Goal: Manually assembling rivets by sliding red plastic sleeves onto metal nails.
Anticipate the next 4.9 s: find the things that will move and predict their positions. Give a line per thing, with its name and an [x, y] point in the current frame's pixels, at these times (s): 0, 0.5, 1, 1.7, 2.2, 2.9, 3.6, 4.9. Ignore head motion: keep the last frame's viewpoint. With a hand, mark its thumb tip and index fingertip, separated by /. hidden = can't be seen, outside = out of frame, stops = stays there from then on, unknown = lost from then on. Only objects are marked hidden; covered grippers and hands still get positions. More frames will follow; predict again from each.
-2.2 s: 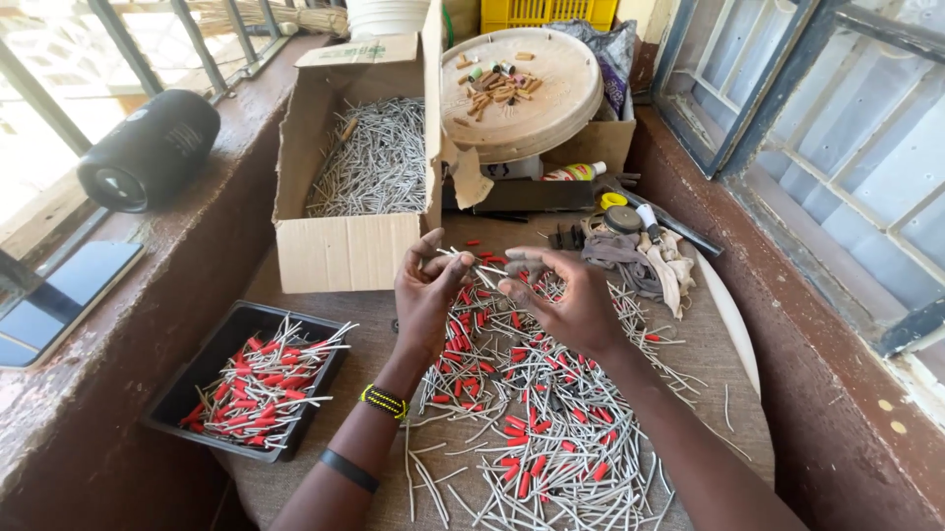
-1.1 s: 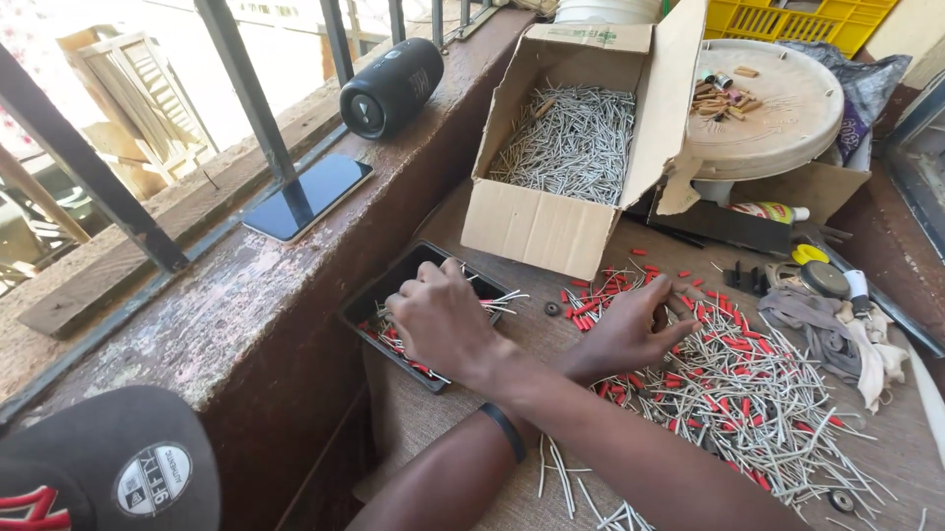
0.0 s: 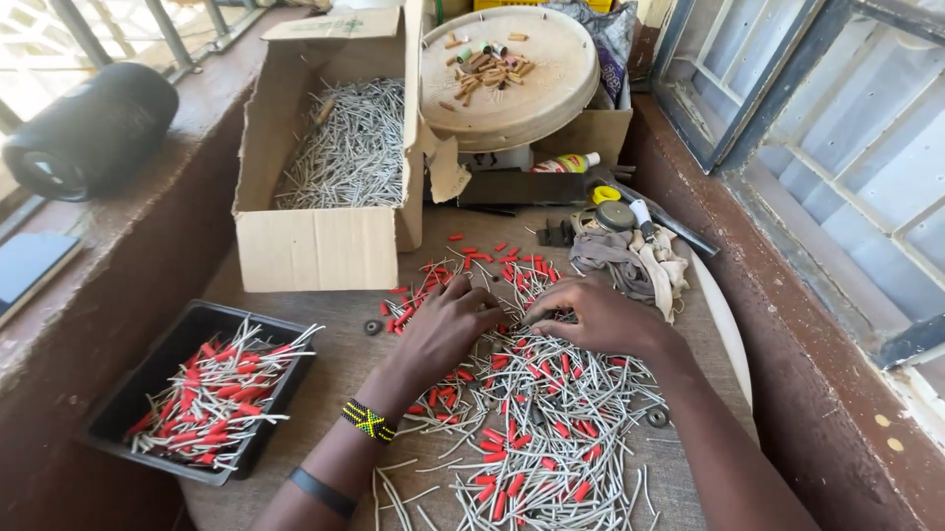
metal nails with red sleeve: hidden hidden [510, 268] [486, 265] [487, 267] [489, 270] stops
left hand: [488, 326]/[502, 325] [497, 334]/[490, 326] [488, 301]/[490, 293] [465, 267]/[472, 262] [466, 270]/[471, 266] [478, 274]/[482, 272] [487, 284]/[489, 280] [480, 281]/[481, 278]
right hand: [539, 325]/[524, 324] [540, 341]/[538, 337] [537, 273]/[520, 262] [541, 268]/[544, 258] [534, 273]/[535, 264] [512, 345]/[511, 331] [528, 327]/[525, 322] [550, 273]/[534, 263]

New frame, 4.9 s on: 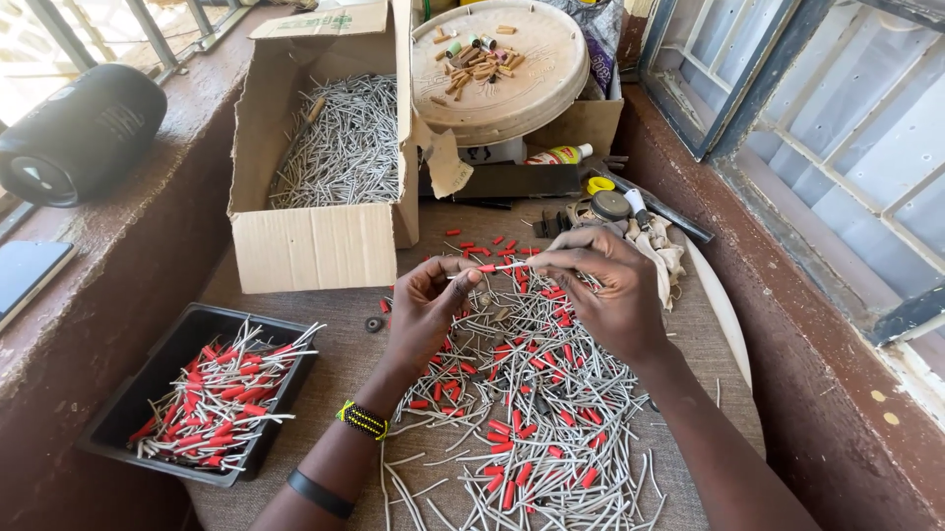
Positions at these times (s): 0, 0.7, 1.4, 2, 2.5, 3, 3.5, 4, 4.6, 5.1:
metal nails with red sleeve: [492, 268] [497, 276] [494, 280] [496, 287] [495, 292] [476, 270] [211, 353] hidden hidden hidden
left hand: [480, 273]/[481, 270] [490, 284]/[487, 280] [483, 281]/[490, 287] [489, 286]/[495, 281] [488, 290]/[497, 285] [428, 252]/[477, 265] [509, 340]/[507, 325] [492, 332]/[497, 320] [491, 314]/[500, 304] [480, 293]/[479, 271]
right hand: [551, 263]/[534, 253] [524, 276]/[518, 268] [539, 279]/[524, 278] [527, 280]/[519, 277] [525, 288]/[519, 281] [510, 270]/[506, 257] [239, 350]/[222, 339] [299, 331]/[255, 331] [546, 291]/[527, 287] [507, 300]/[504, 283]

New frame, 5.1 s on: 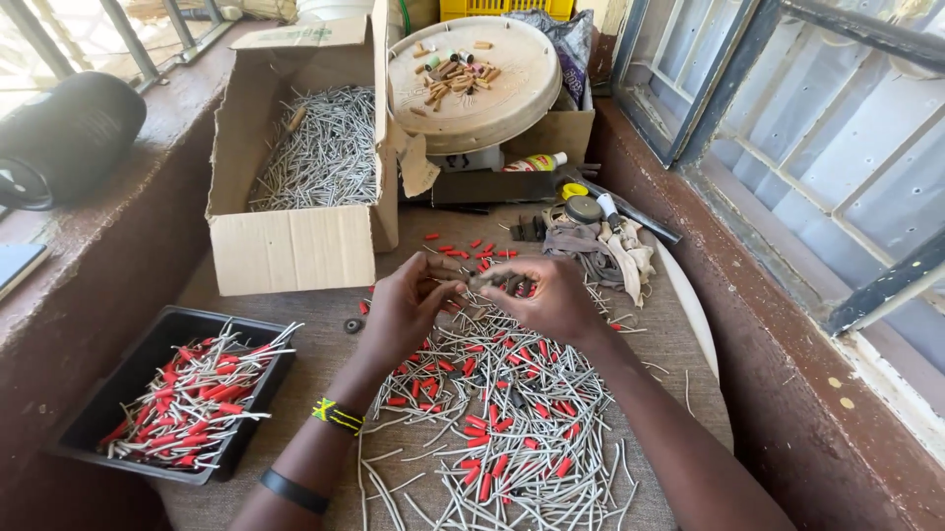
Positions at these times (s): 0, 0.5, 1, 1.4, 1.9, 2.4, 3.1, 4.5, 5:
metal nails with red sleeve: hidden hidden hidden hidden hidden hidden [481, 273] [471, 258] [460, 256]
left hand: [458, 288]/[456, 267] [458, 314]/[468, 319] [451, 300]/[464, 274] [449, 285]/[462, 269] [447, 285]/[454, 271] [450, 309]/[458, 311] [447, 316]/[452, 308] [445, 269]/[453, 264] [451, 265]/[455, 252]
right hand: [483, 293]/[480, 277] [513, 243]/[515, 247] [500, 329]/[493, 310] [492, 310]/[476, 266] [499, 286]/[487, 276] [510, 285]/[483, 256] [510, 270]/[489, 257] [492, 246]/[475, 239] [483, 259]/[464, 232]

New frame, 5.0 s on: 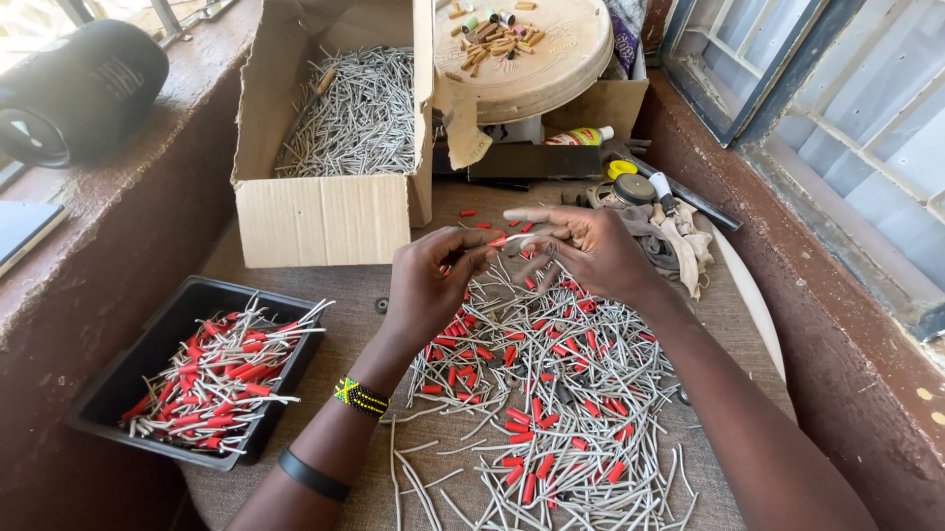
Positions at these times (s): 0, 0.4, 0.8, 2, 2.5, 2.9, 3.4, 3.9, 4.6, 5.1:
metal nails with red sleeve: [502, 240] [498, 236] [494, 231] [490, 226] [488, 233] stops
left hand: [492, 250]/[497, 236] [485, 245]/[489, 231] [484, 243]/[485, 230] [485, 239]/[484, 226] [487, 243]/[482, 228] [492, 243]/[489, 233] [468, 233]/[473, 228] [477, 236]/[477, 224] [475, 243]/[479, 242] [483, 242]/[479, 232]
right hand: [528, 246]/[507, 215] [563, 219]/[532, 189] [570, 196]/[569, 173] [549, 203]/[549, 192] [549, 206]/[545, 191] [541, 207]/[538, 193] [523, 224]/[518, 210] [523, 226]/[515, 216] [528, 234]/[515, 228] [523, 236]/[512, 225]

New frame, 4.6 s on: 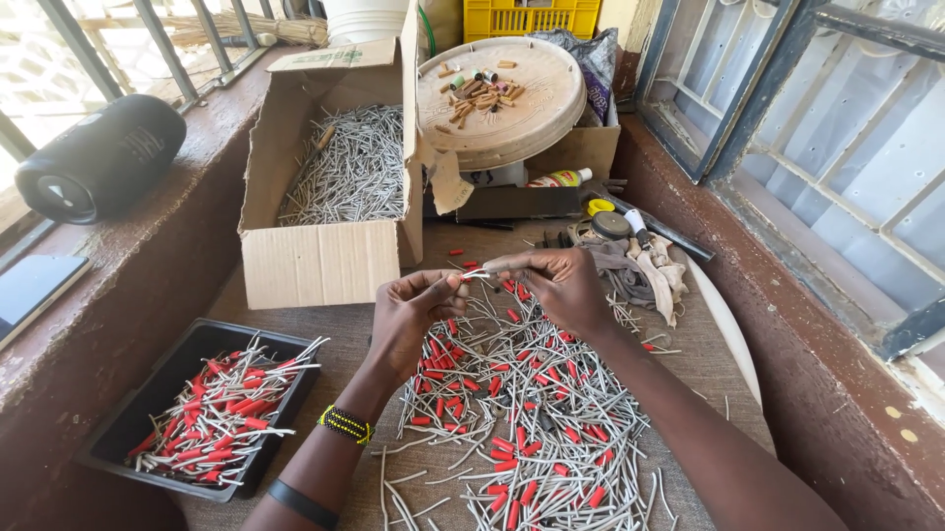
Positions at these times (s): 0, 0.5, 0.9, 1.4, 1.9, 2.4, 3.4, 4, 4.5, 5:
metal nails with red sleeve: [470, 274] [466, 270] [452, 260] hidden hidden hidden hidden hidden hidden hidden
left hand: [460, 278]/[464, 277] [465, 278]/[463, 268] [461, 275]/[452, 258] [510, 363]/[514, 350] [461, 331]/[473, 336] [492, 342]/[489, 339] [456, 325]/[460, 327] [445, 330]/[465, 337] [453, 329]/[463, 323] [491, 344]/[494, 340]
right hand: [508, 269]/[495, 264] [503, 271]/[492, 262] [486, 254]/[480, 246] [142, 423]/[123, 423] [390, 314]/[387, 322] [533, 300]/[522, 294] [507, 342]/[498, 338] [507, 308]/[501, 293] [436, 273]/[439, 277] [546, 308]/[536, 305]

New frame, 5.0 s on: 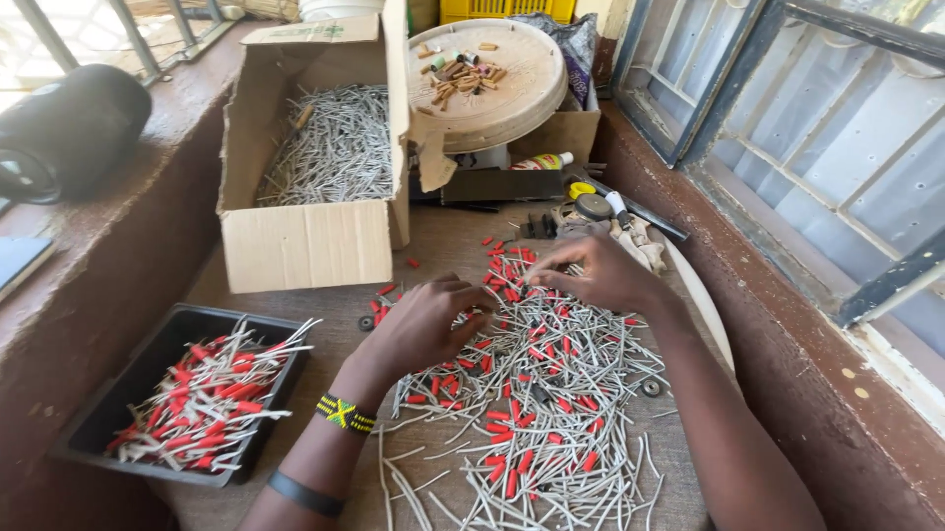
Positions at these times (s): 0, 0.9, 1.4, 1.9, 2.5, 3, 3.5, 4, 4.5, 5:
metal nails with red sleeve: hidden hidden hidden hidden [516, 293] [527, 256] [511, 287] [499, 289] [532, 261] [521, 261]
left hand: [488, 318]/[490, 314] [471, 315]/[465, 312] [467, 300]/[464, 300] [487, 304]/[486, 300] [481, 292]/[484, 288] [479, 313]/[481, 314] [503, 344]/[502, 338] [502, 288]/[490, 279] [526, 361]/[526, 347] [495, 310]/[493, 309]
right hand: [539, 282]/[529, 279] [532, 296]/[521, 268] [531, 286]/[514, 268] [522, 288]/[508, 265] [513, 296]/[493, 258] [521, 266]/[506, 265] [518, 292]/[507, 280] [504, 300]/[490, 296] [524, 250]/[513, 256] [521, 260]/[516, 267]

